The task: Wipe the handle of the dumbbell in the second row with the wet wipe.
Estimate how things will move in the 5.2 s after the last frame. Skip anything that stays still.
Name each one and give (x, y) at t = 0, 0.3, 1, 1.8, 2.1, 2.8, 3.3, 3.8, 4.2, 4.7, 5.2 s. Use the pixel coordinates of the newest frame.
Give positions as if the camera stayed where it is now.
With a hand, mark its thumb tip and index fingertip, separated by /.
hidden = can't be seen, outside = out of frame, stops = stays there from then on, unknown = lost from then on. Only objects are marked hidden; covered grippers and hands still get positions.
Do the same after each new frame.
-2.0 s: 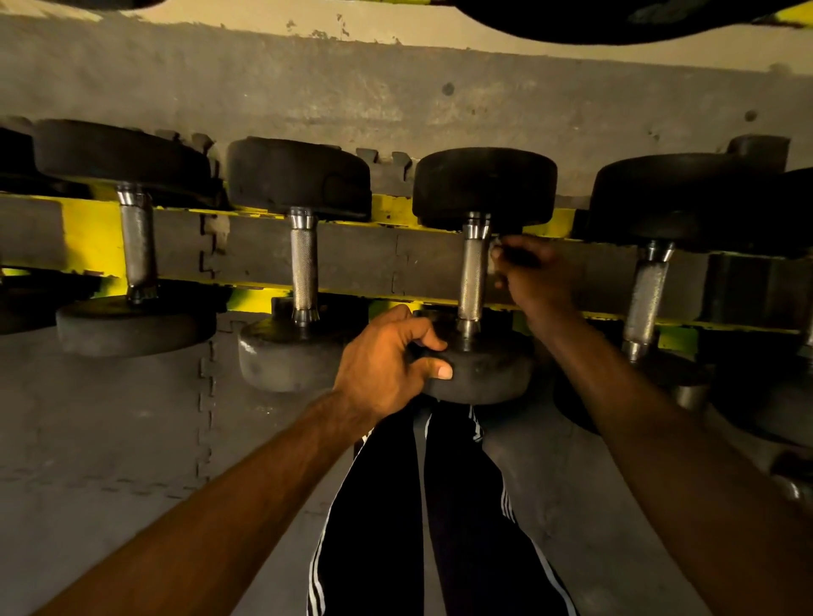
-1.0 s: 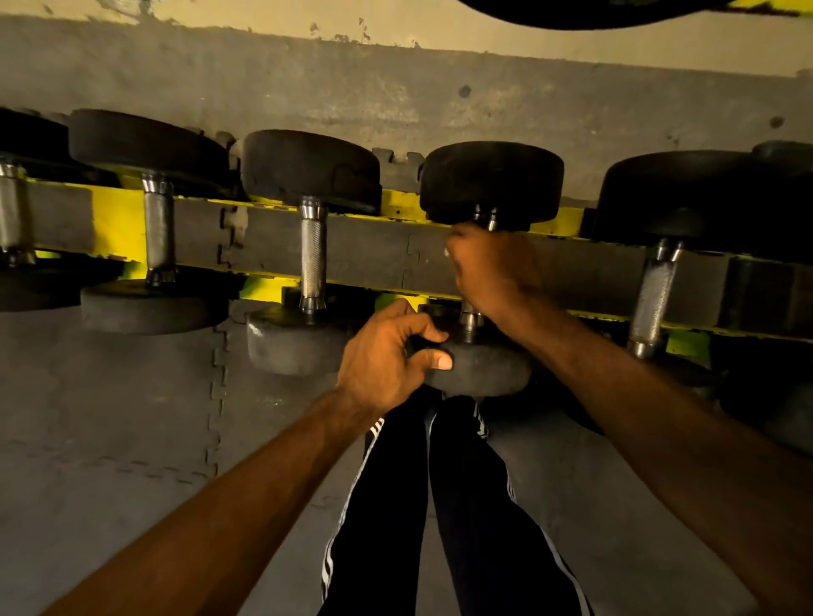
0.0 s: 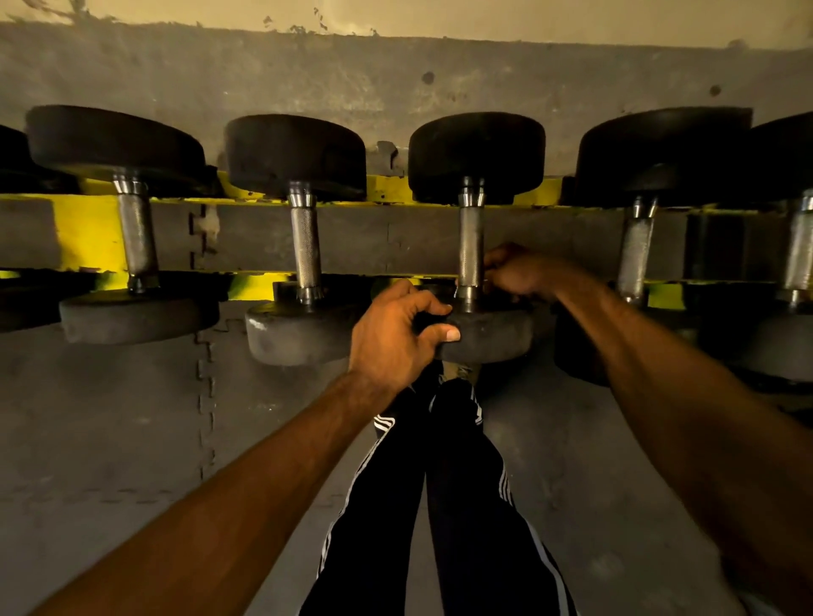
small white wet wipe: (486, 285) (489, 297) (670, 306) (631, 313) (650, 294) (651, 295) (648, 272) (644, 295) (655, 264) hidden hidden
left hand: (454, 329)/(445, 310) (458, 338)/(448, 315) (639, 367)/(625, 334) (641, 374)/(625, 337) (658, 372)/(641, 335) (668, 374)/(642, 339) (666, 374)/(641, 340) (651, 370)/(640, 337) (648, 374)/(638, 339) (652, 370)/(636, 337) (670, 370)/(639, 340)
right hand: (480, 284)/(468, 280) (489, 298)/(489, 287) (659, 315)/(657, 301) (636, 315)/(621, 312) (636, 313)/(645, 294) (640, 294)/(652, 283) (651, 267)/(647, 259) (661, 310)/(634, 285) (657, 264)/(652, 252) (633, 303)/(623, 292) (617, 286)/(603, 273)

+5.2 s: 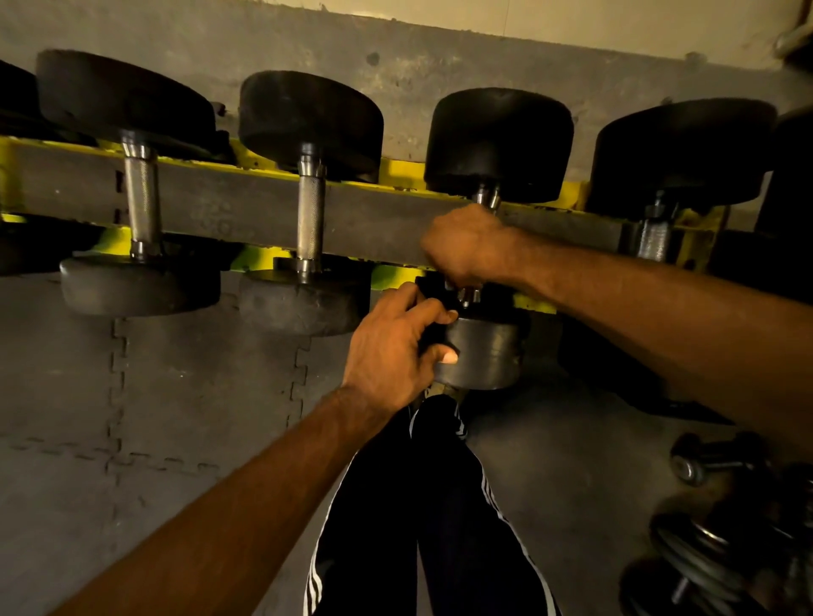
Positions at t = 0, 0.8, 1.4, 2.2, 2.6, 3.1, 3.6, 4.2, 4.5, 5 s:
small white wet wipe: hidden (462, 251) (488, 287) (452, 285) (457, 302) (475, 302) (489, 292) (478, 243) (475, 211) (489, 211)
right hand: (449, 266)/(443, 252) (492, 261)/(475, 248) (481, 299)/(486, 287) (457, 268)/(443, 273) (460, 292)/(446, 288) (488, 304)/(476, 304) (487, 292)/(480, 290) (471, 248)/(476, 232) (478, 203)/(477, 200) (491, 225)/(485, 221)

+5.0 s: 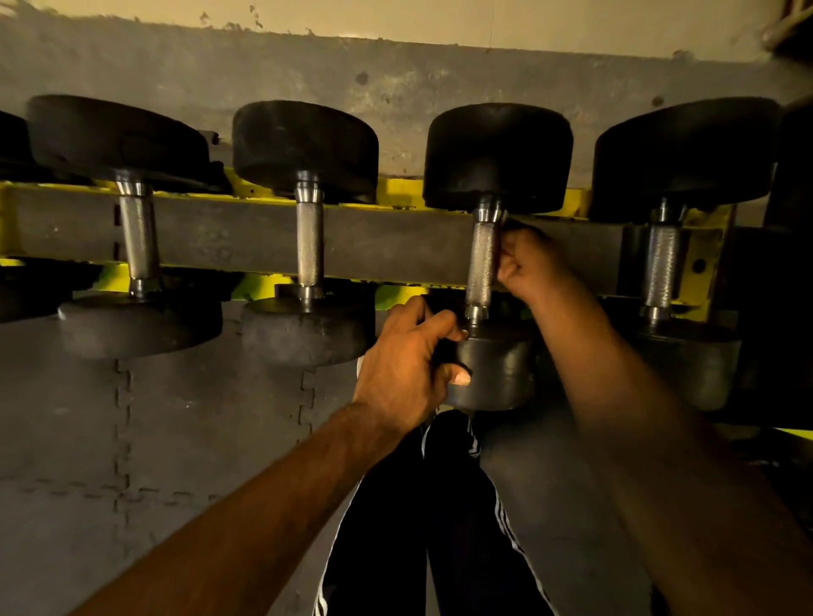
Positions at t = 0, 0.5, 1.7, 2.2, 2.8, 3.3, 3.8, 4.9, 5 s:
small white wet wipe: (493, 224) (506, 223) (479, 240) (505, 231) (495, 281) (456, 293) (456, 290) (498, 279) (493, 301)
right hand: (495, 237)/(489, 233) (500, 222)/(511, 212) (481, 259)/(476, 247) (498, 242)/(492, 218) (497, 288)/(500, 267) (463, 291)/(456, 285) (456, 279)/(452, 273) (497, 284)/(495, 261) (496, 316)/(492, 292)

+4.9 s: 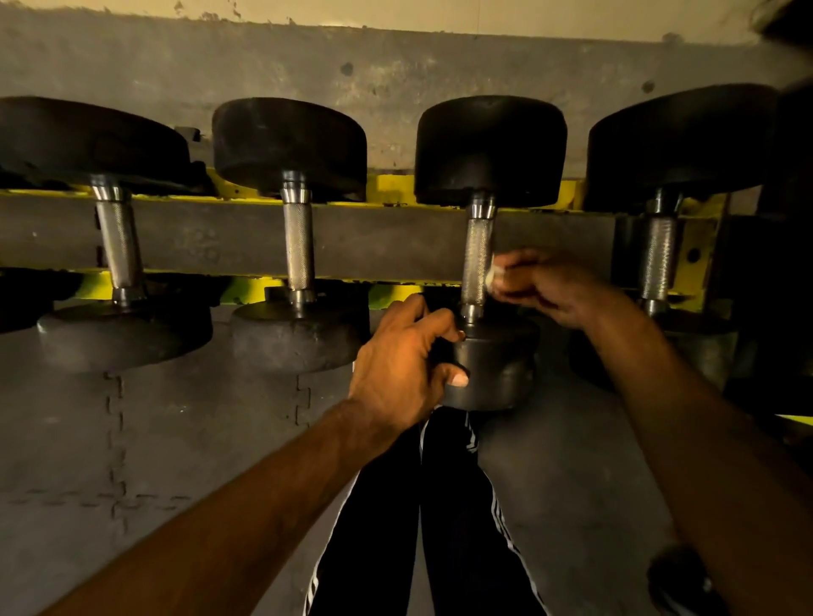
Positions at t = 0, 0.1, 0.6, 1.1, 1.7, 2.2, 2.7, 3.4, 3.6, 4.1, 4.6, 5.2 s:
small white wet wipe: (493, 277) (489, 300) (493, 297) (474, 237) (450, 231) (450, 243) (492, 303) (459, 219) (493, 226) (527, 285) (696, 294) (685, 302)
left hand: (468, 374)/(453, 337) (463, 374)/(453, 335) (465, 382)/(459, 338) (465, 384)/(458, 339) (464, 379)/(453, 336) (467, 376)/(453, 338) (468, 367)/(452, 335) (469, 373)/(455, 334) (466, 375)/(452, 336) (483, 365)/(469, 332) (674, 363)/(657, 325) (682, 360)/(655, 326)
right hand: (492, 282)/(489, 259) (492, 315)/(487, 291) (479, 312)/(492, 286) (481, 252)/(474, 228) (470, 245)/(448, 224) (467, 255)/(445, 236) (475, 311)/(484, 290) (479, 229)/(463, 215) (489, 239)/(494, 218) (537, 281)/(528, 264) (697, 309)/(689, 279) (619, 302)/(615, 295)

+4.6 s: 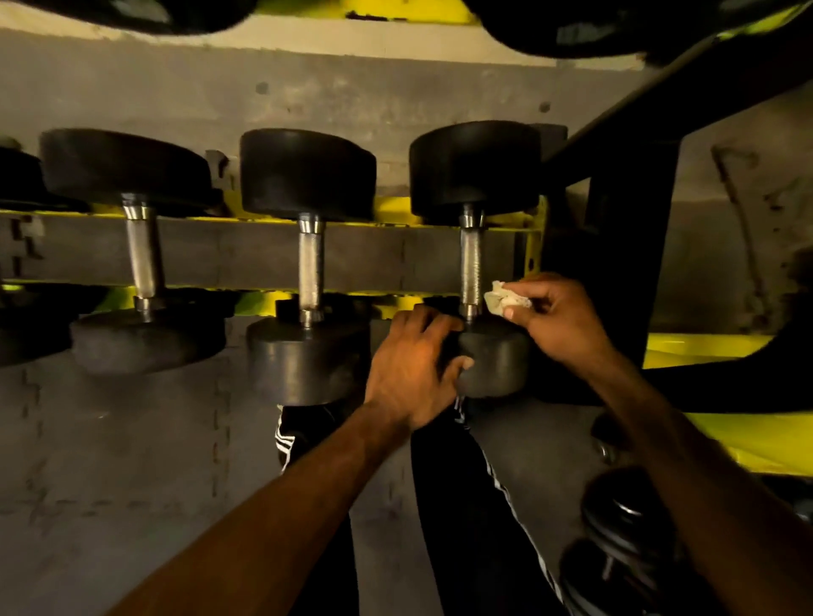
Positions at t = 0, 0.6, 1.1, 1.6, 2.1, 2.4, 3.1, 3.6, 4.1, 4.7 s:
small white wet wipe: (504, 300) (503, 307) (502, 312) (499, 313) (496, 315) (481, 270) (489, 272) (484, 293) (498, 297) (508, 253)
left hand: (467, 359)/(458, 327) (482, 356)/(466, 328) (485, 359)/(462, 334) (484, 359)/(464, 332) (490, 363)/(472, 334) (489, 363)/(471, 335) (474, 365)/(462, 335) (474, 364)/(463, 338) (471, 362)/(465, 335) (479, 360)/(474, 333)
right hand: (504, 312)/(501, 287) (451, 308)/(453, 302) (504, 315)/(496, 310) (492, 308)/(480, 303) (492, 323)/(487, 306) (472, 273)/(483, 275) (484, 271)/(483, 263) (482, 292)/(480, 280) (496, 297)/(496, 288) (495, 261)/(497, 247)

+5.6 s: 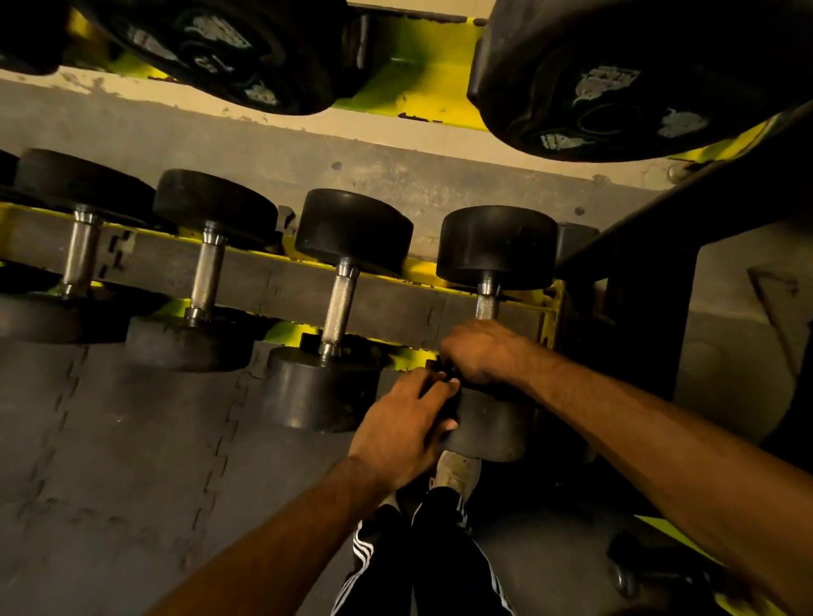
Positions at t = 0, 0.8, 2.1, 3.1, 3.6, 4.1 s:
small white wet wipe: hidden (496, 339) (481, 288) (484, 326) (498, 318) (501, 307)
right hand: (452, 370)/(447, 359) (496, 337)/(488, 330) (486, 314)/(478, 284) (486, 331)/(480, 312) (494, 332)/(492, 312) (499, 311)/(499, 303)

